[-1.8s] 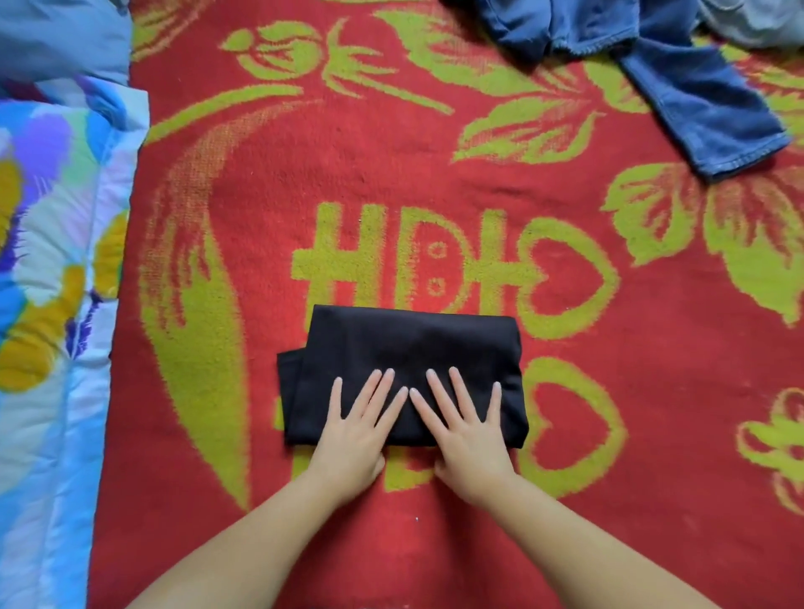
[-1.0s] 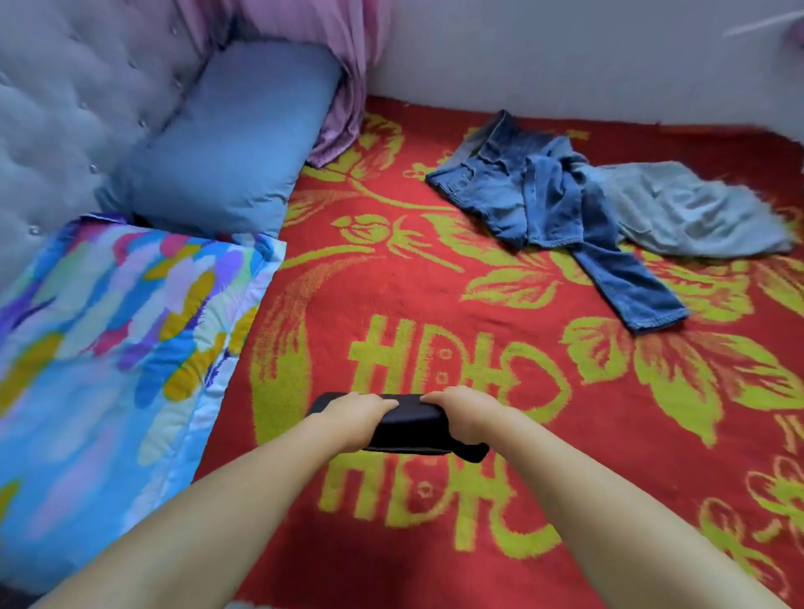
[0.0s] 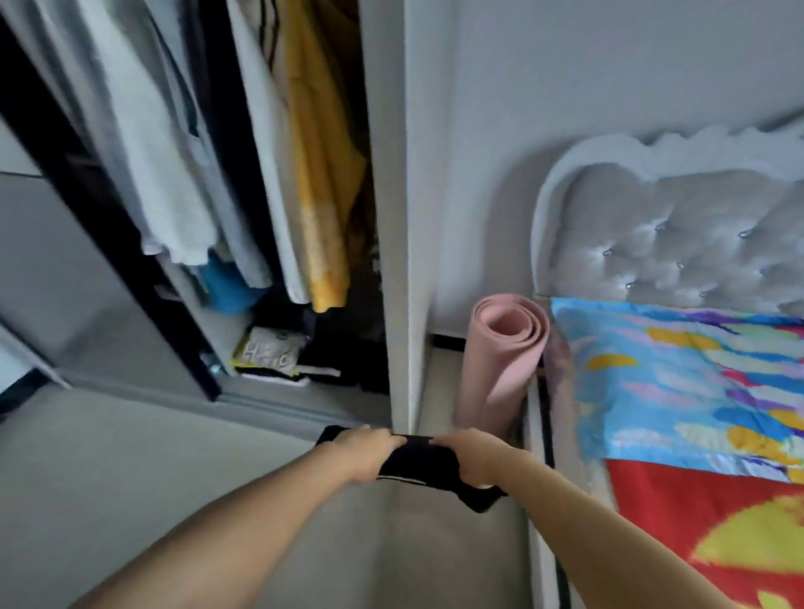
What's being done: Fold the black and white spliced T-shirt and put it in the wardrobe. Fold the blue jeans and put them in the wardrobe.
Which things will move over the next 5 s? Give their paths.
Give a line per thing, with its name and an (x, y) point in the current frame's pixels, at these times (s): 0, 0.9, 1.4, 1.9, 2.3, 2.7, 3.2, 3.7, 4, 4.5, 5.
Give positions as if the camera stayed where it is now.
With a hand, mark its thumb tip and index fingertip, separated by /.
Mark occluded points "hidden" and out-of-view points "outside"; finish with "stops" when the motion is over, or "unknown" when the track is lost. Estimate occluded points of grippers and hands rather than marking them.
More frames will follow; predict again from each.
folded black garment: (417, 462) (194, 405) (278, 351) (351, 357) (351, 354) (351, 354) (351, 354) hidden hidden hidden hidden
left hand: (377, 455)/(407, 435) (187, 429)/(219, 419) (287, 364)/(297, 363) (363, 371)/(373, 355) (358, 379)/(368, 366) (324, 393)/(340, 375) (286, 357)/(310, 343) (393, 375)/(427, 374) (586, 520)/(640, 526) outside outside
right hand: (457, 460)/(426, 437) (260, 416)/(240, 417) (331, 365)/(323, 364) (392, 370)/(385, 355) (386, 378)/(382, 359) (352, 390)/(351, 371) (318, 358)/(326, 344) (458, 424)/(468, 411) outside outside outside

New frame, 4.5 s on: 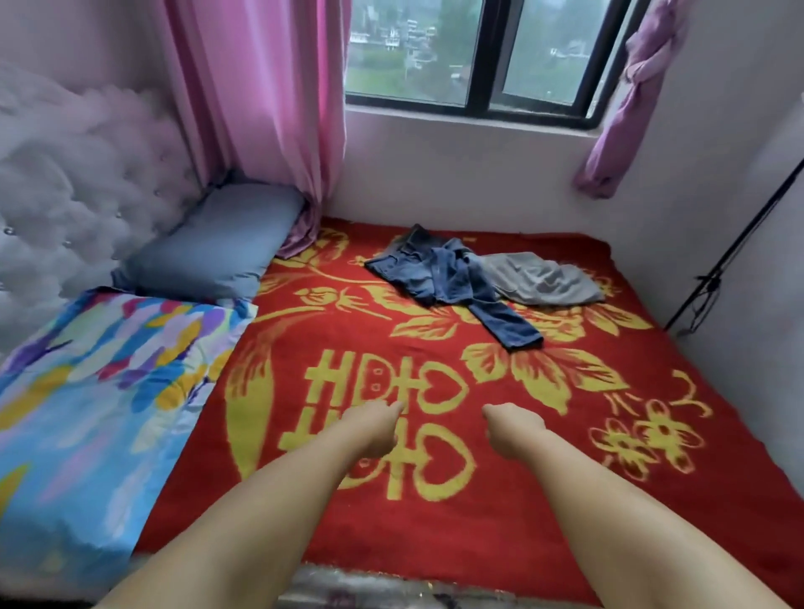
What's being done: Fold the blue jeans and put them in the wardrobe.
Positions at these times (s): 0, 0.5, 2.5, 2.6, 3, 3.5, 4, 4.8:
blue jeans: (442, 276) (442, 276) hidden (421, 386) (399, 374) (350, 336) (374, 312) (421, 274)
left hand: (391, 427)/(401, 397) (424, 340)/(431, 327) unknown
right hand: (493, 424)/(486, 415) (474, 348)/(471, 349) unknown

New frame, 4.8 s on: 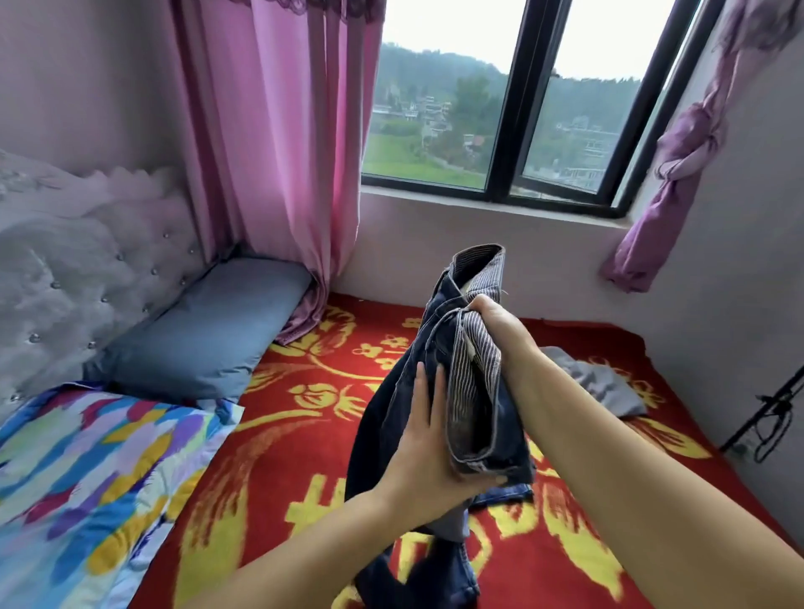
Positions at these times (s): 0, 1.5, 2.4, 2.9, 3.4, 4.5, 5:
blue jeans: (433, 427) (230, 281) (352, 572) outside outside outside outside
left hand: (513, 481)/(428, 362) (328, 274)/(328, 262) outside outside outside outside outside

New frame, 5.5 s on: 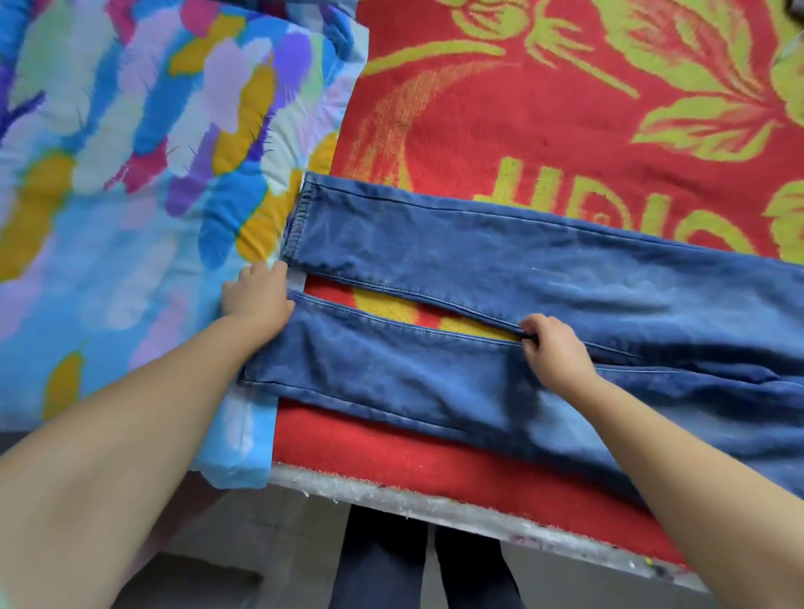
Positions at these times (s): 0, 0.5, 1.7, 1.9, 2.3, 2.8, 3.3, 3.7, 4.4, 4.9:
blue jeans: (590, 345) (580, 332) (620, 355) (620, 355) (667, 386) (668, 348) (653, 342) (704, 389) (699, 395) (706, 373)
left hand: (293, 303)/(277, 276) (271, 315)/(250, 308) (566, 505)/(601, 440) (624, 503)/(670, 466) (654, 512)/(647, 512) (685, 283)/(670, 289) (711, 351)/(708, 308) (782, 442)/(772, 402) (539, 380)/(526, 358) (482, 271)/(468, 269)
right hand: (528, 342)/(524, 328) (525, 351)/(537, 332) (772, 494)/(742, 442) outside outside outside outside outside (741, 378)/(736, 366) (750, 340)/(747, 338)

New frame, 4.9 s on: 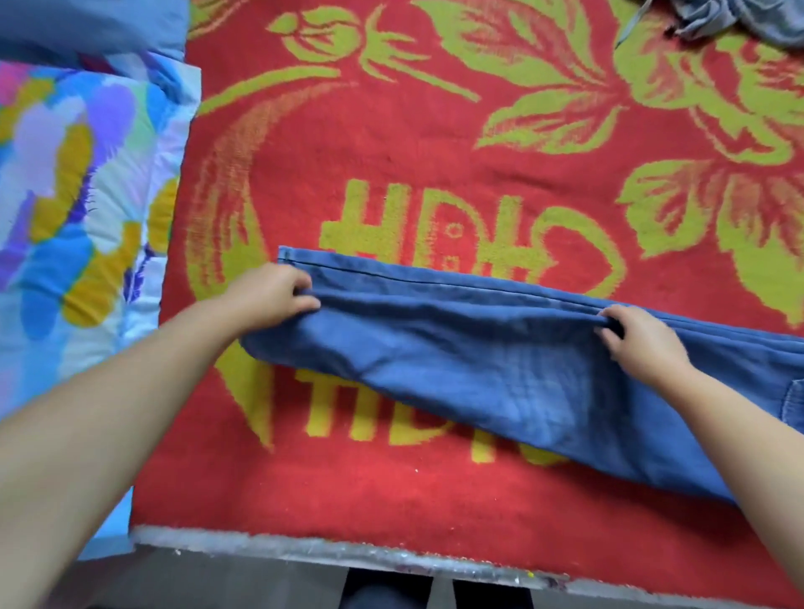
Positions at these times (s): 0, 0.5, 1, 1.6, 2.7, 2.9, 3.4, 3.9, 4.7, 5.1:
blue jeans: (553, 370) (541, 356) (505, 370) (581, 390) (635, 403) (701, 421) (707, 410) (722, 419) outside outside
left hand: (316, 300)/(294, 302) (295, 300)/(273, 299) (231, 346)/(222, 354) (444, 358)/(425, 306) (430, 347)/(417, 327) (549, 376)/(543, 335) (679, 391)/(655, 347) (564, 373)/(528, 339) outside outside
right hand: (601, 328)/(601, 325) (501, 331)/(520, 293) (425, 342)/(437, 302) (397, 304)/(399, 318) (469, 379)/(485, 347) (542, 352)/(510, 350) (758, 391)/(732, 388) (627, 406)/(633, 364) outside outside

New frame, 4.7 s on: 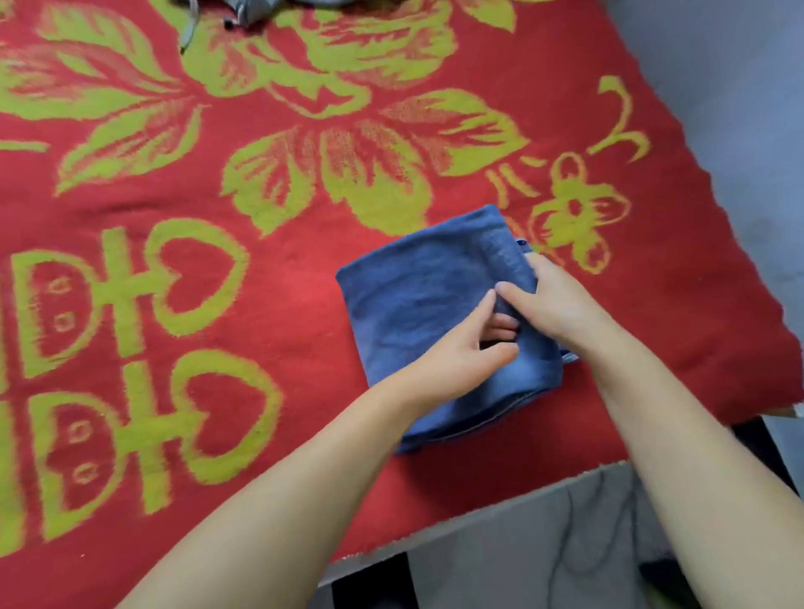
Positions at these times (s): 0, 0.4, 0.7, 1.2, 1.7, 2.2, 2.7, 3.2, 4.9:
blue jeans: (446, 320) (484, 328) (484, 328) (484, 328) (484, 328) (480, 321) (300, 347) outside outside
left hand: (514, 354)/(501, 296) (463, 321)/(443, 277) (467, 328)/(447, 287) (487, 383)/(467, 346) (448, 472)/(463, 396) (447, 403)/(455, 344) (286, 426)/(283, 347) outside outside
right hand: (494, 288)/(499, 279) (538, 271)/(556, 233) (499, 290)/(510, 252) (496, 334)/(498, 293) (543, 434)/(503, 381) (539, 361)/(509, 326) (413, 354)/(361, 298) outside outside

